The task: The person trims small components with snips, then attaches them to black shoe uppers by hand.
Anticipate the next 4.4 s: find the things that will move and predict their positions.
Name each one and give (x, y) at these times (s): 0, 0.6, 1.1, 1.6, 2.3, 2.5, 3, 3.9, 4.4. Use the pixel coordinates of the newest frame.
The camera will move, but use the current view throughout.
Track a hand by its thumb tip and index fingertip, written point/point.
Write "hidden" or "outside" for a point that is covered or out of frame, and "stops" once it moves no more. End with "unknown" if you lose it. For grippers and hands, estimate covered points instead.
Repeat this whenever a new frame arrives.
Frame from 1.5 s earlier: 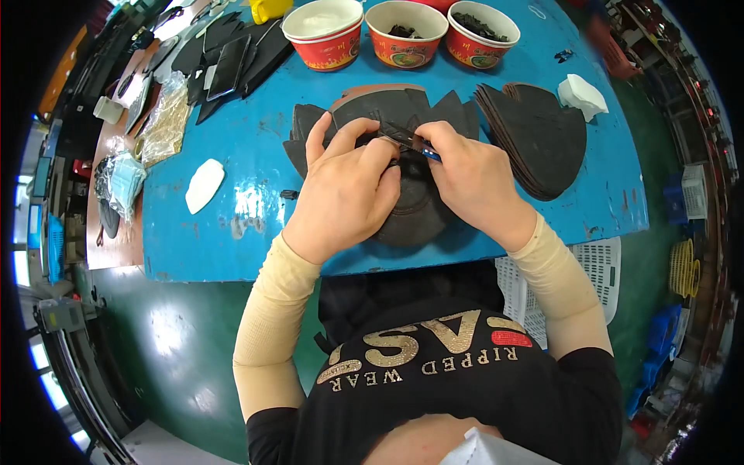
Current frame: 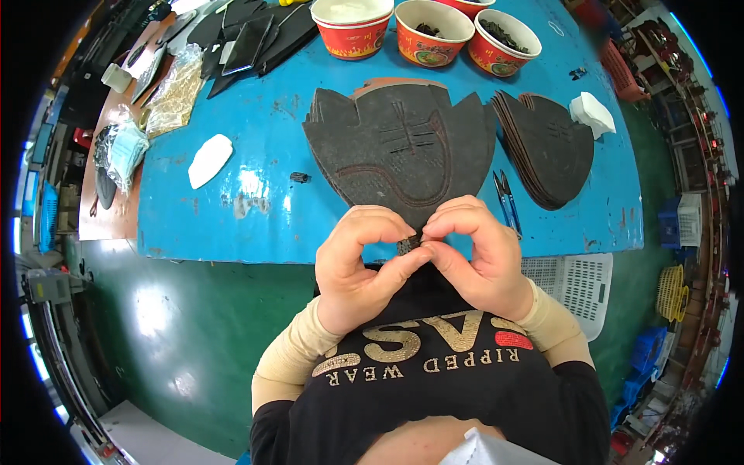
blue-handled snips: (507, 201) hidden hidden hidden hidden hidden (512, 203) (433, 165) (430, 172)
small black ribbed piece of strips: (408, 244) (394, 248) hidden hidden hidden hidden hidden hidden hidden
left hand: (423, 256)/(400, 236) (414, 253)/(401, 232) (362, 196)/(376, 173) (369, 184)/(390, 151) (375, 181)/(384, 147) (376, 179)/(386, 147) (367, 175)/(386, 143) (366, 154)/(367, 143) (376, 146)/(377, 141)
right hand: (424, 249)/(431, 228) (447, 226)/(458, 201) (419, 142)/(420, 128) (424, 139)/(415, 128) (437, 159)/(411, 142) (433, 155)/(413, 144) (514, 224)/(524, 200) (429, 145)/(425, 181) (417, 155)/(419, 189)

